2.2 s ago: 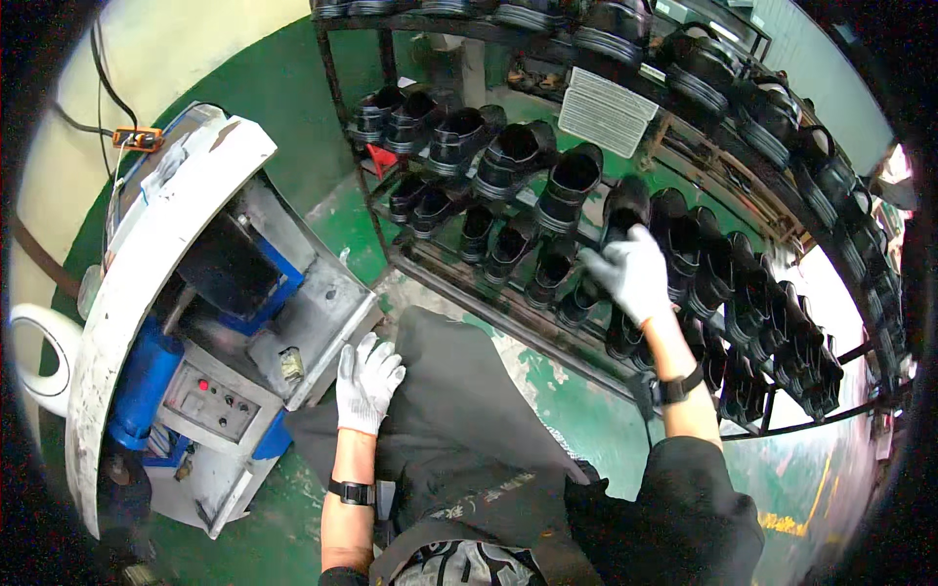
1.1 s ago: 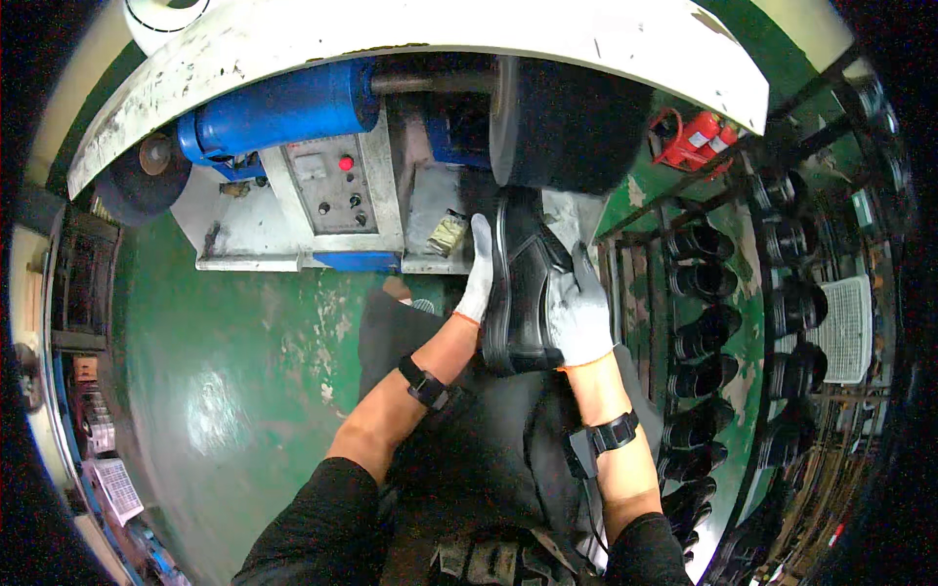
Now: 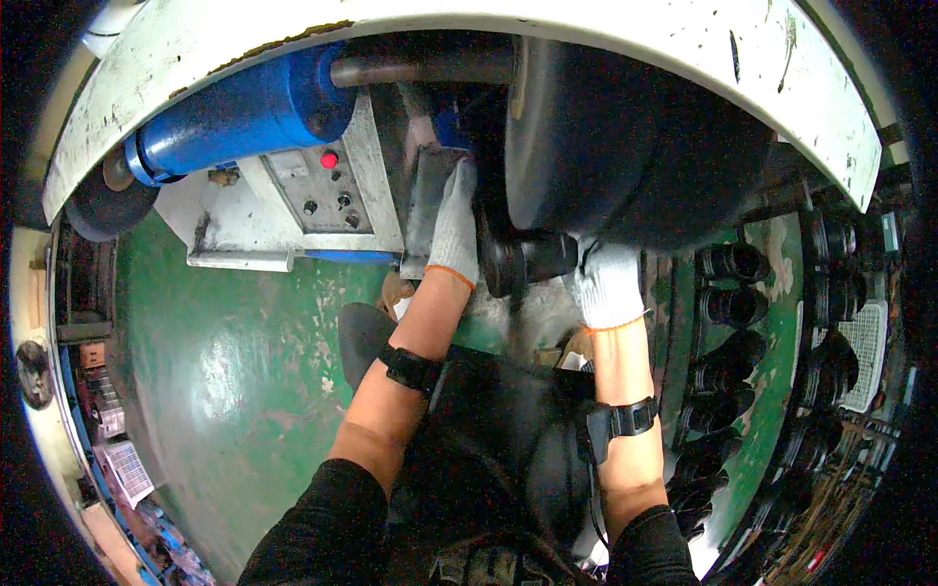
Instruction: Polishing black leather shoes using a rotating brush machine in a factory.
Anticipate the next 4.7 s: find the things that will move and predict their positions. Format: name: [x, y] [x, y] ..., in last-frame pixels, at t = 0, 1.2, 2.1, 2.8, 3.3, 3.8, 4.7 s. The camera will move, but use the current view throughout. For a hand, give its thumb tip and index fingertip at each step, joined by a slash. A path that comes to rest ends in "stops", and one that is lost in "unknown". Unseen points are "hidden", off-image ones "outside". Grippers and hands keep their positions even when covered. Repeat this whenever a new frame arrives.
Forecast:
black leather shoe: [519, 255] [528, 292] [537, 241] [498, 232] [562, 280] [643, 300] [588, 269]
left hand: [462, 163]/[476, 160] [485, 183]/[505, 190] [509, 184]/[538, 175] [434, 154]/[498, 130] [484, 162]/[537, 153] [596, 218]/[610, 196] [527, 211]/[572, 204]
right hand: [571, 233]/[571, 213] [587, 233]/[588, 205] [609, 245]/[616, 207] [577, 233]/[585, 237] [594, 222]/[592, 195] [650, 247]/[653, 253] [633, 272]/[606, 233]

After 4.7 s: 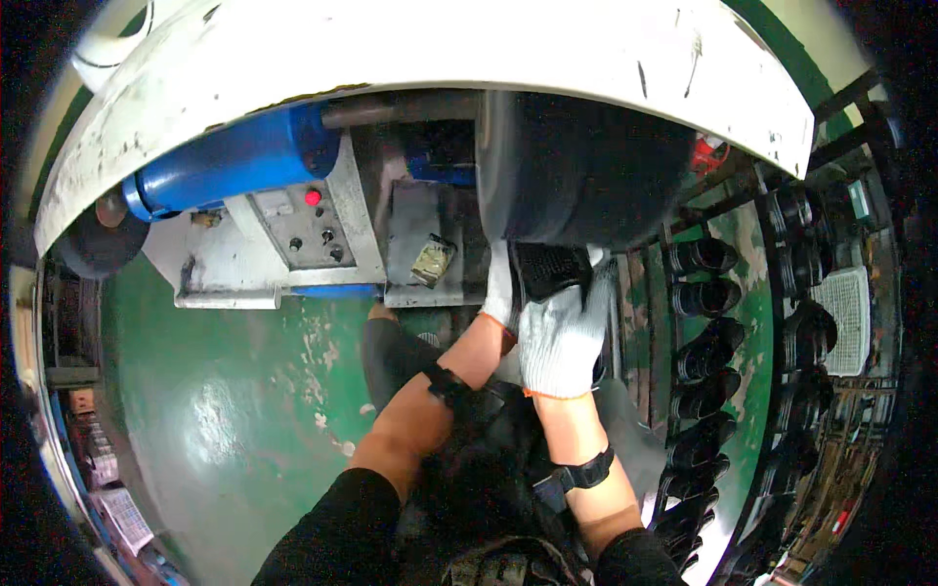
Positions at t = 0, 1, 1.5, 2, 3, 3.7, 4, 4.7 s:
black leather shoe: [551, 272] [752, 572] [787, 569] [787, 569] hidden hidden hidden hidden
black leather shoe: hidden outside outside outside [539, 398] [506, 299] [502, 283] [491, 266]
left hand: [494, 231]/[535, 220] [599, 409]/[640, 426] [577, 427]/[602, 427] [596, 429]/[616, 431] [487, 303]/[545, 298] [458, 203]/[511, 208] [456, 189]/[496, 189] [475, 238]/[451, 211]
right hand: [595, 273]/[567, 241] [730, 546]/[749, 528] [798, 509]/[805, 498] [712, 569]/outside [551, 376]/[557, 351] [553, 249]/[558, 247] [555, 243]/[557, 232] [526, 249]/[533, 225]

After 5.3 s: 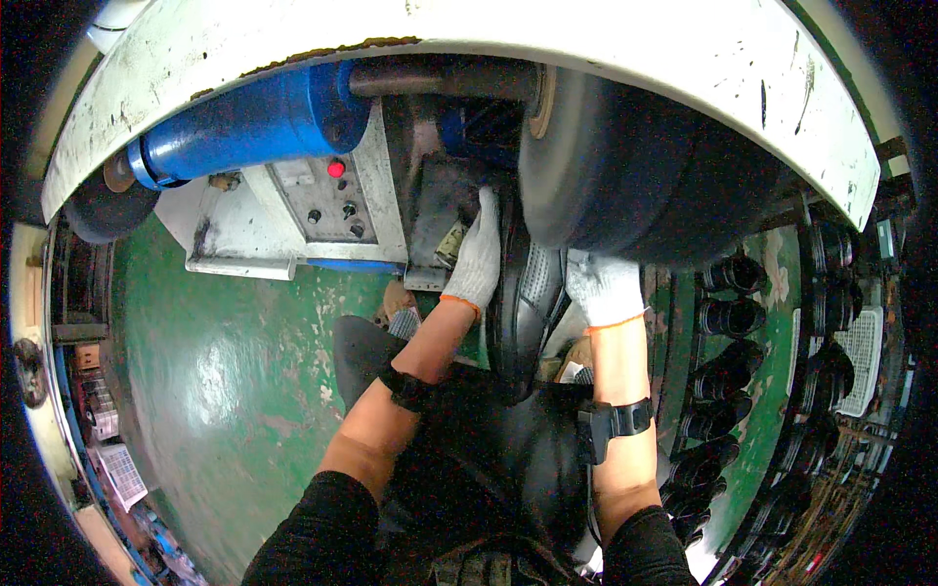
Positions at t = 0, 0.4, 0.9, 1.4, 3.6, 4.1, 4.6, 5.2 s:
black leather shoe: [525, 300] [525, 302] [527, 277] [530, 249] [591, 283] [614, 414] outside outside
left hand: [484, 193]/[490, 210] [492, 189]/[490, 189] [525, 202]/[566, 210] [500, 195]/[533, 184] [542, 229]/[595, 230] [572, 346]/[628, 351] [611, 432]/[640, 446] [602, 450]/[623, 448]
right hand: [613, 222]/[600, 197] [604, 211]/[590, 195] [624, 217]/[610, 202] [598, 258]/[604, 226] [606, 309]/[599, 258] [588, 471]/[619, 443] outside/[727, 585] outside/[757, 584]

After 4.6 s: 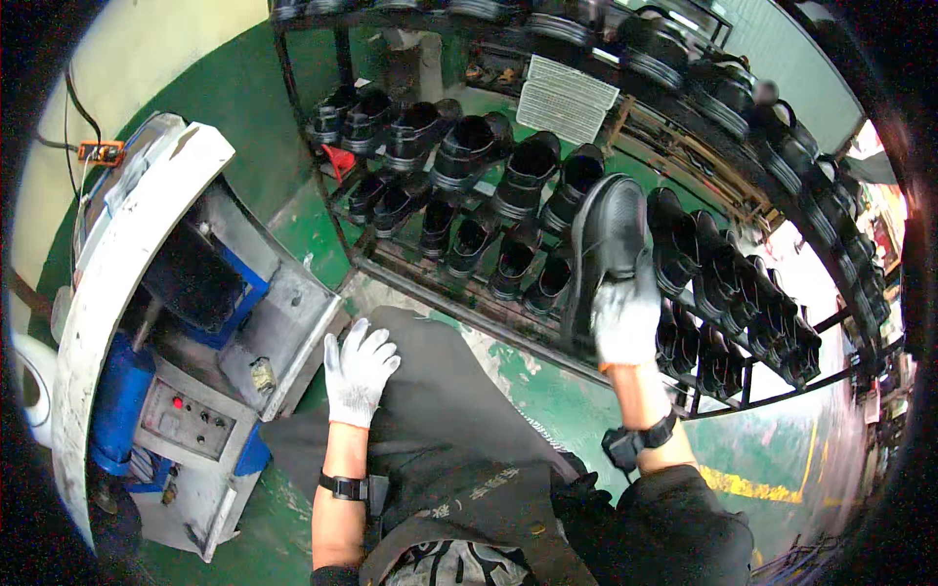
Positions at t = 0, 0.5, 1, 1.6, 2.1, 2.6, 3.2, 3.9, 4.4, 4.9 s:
black leather shoe: [607, 252] [635, 213] stops
black leather shoe: [673, 240] [669, 242] [644, 327] [309, 365] [265, 357] [267, 341] [257, 337] [266, 355] [258, 353] [268, 326]
left hand: [325, 339]/[364, 323] [329, 349]/[358, 335] [344, 339]/[373, 326] [283, 358]/[313, 323] [236, 350]/[256, 324] [221, 335]/[234, 323] [226, 340]/[228, 330] [218, 337]/[243, 332] [227, 331]/[245, 316] [257, 312]/[254, 301]
right hand: [637, 257]/[621, 245] [676, 206]/[684, 197] [600, 355]/[629, 375] [359, 436]/[377, 415] [284, 327]/[273, 328] [263, 311]/[261, 310] [263, 298]/[260, 293] [261, 304]/[251, 295] [277, 287]/[266, 275] [298, 278]/[277, 270]

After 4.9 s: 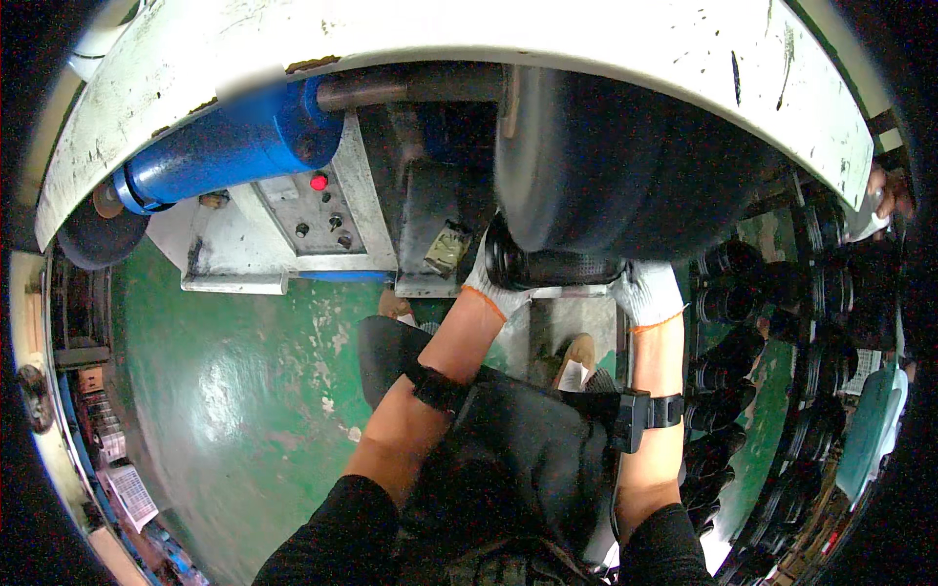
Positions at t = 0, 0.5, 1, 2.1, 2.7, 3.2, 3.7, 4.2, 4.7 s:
black leather shoe: [545, 267] [491, 233] [523, 235] [601, 305] [600, 285] [589, 355] [695, 519] outside [748, 582]
left hand: [548, 231]/[552, 204] [443, 183]/[480, 164] [432, 176]/[491, 141] [538, 212]/[570, 191] [543, 225]/[601, 228] [540, 258]/[642, 296] [697, 410]/[737, 418] [713, 499]/[711, 503] [686, 485]/[685, 484]
right hand: [622, 257]/[614, 218] [571, 247]/[571, 210] [584, 246]/[596, 249] [638, 231]/[643, 209] [662, 295]/[632, 280] [574, 429]/[597, 392] outside outside outside

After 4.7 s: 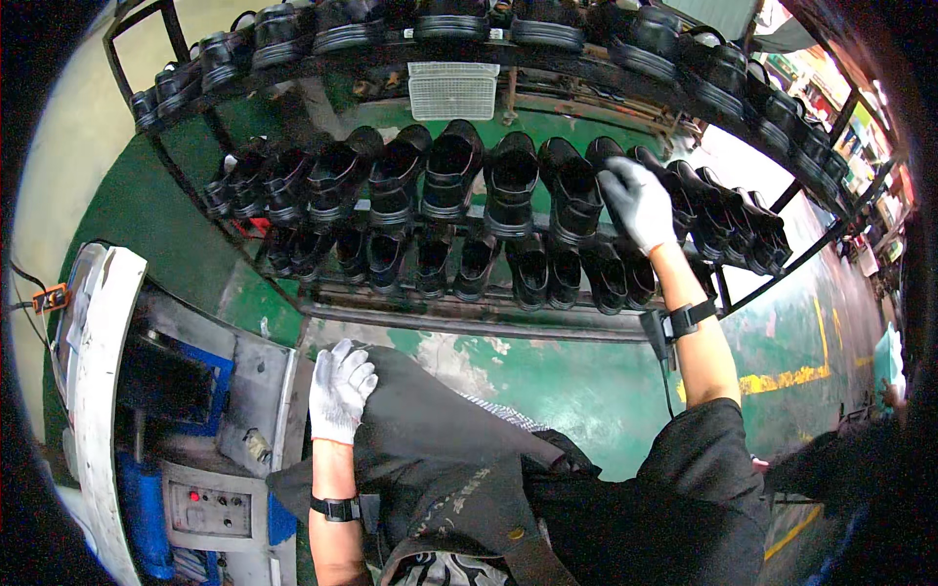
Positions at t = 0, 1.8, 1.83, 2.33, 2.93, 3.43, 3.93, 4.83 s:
black leather shoe: [613, 176] [243, 416] [241, 415] [251, 412] [237, 417] [232, 414] [257, 415] [239, 408]
left hand: [322, 353]/[347, 343] [218, 416]/[219, 393] [218, 414]/[219, 392] [206, 417]/[212, 395] [199, 428]/[203, 412] [205, 421]/[213, 407] [199, 421]/[213, 409] [214, 402]/[217, 385]
right hand: [603, 182]/[611, 172] [239, 389]/[227, 386] [234, 385]/[221, 385] [239, 386]/[237, 386] [225, 382]/[219, 383] [232, 384]/[225, 375] [240, 363]/[234, 365] [219, 338]/[217, 344]

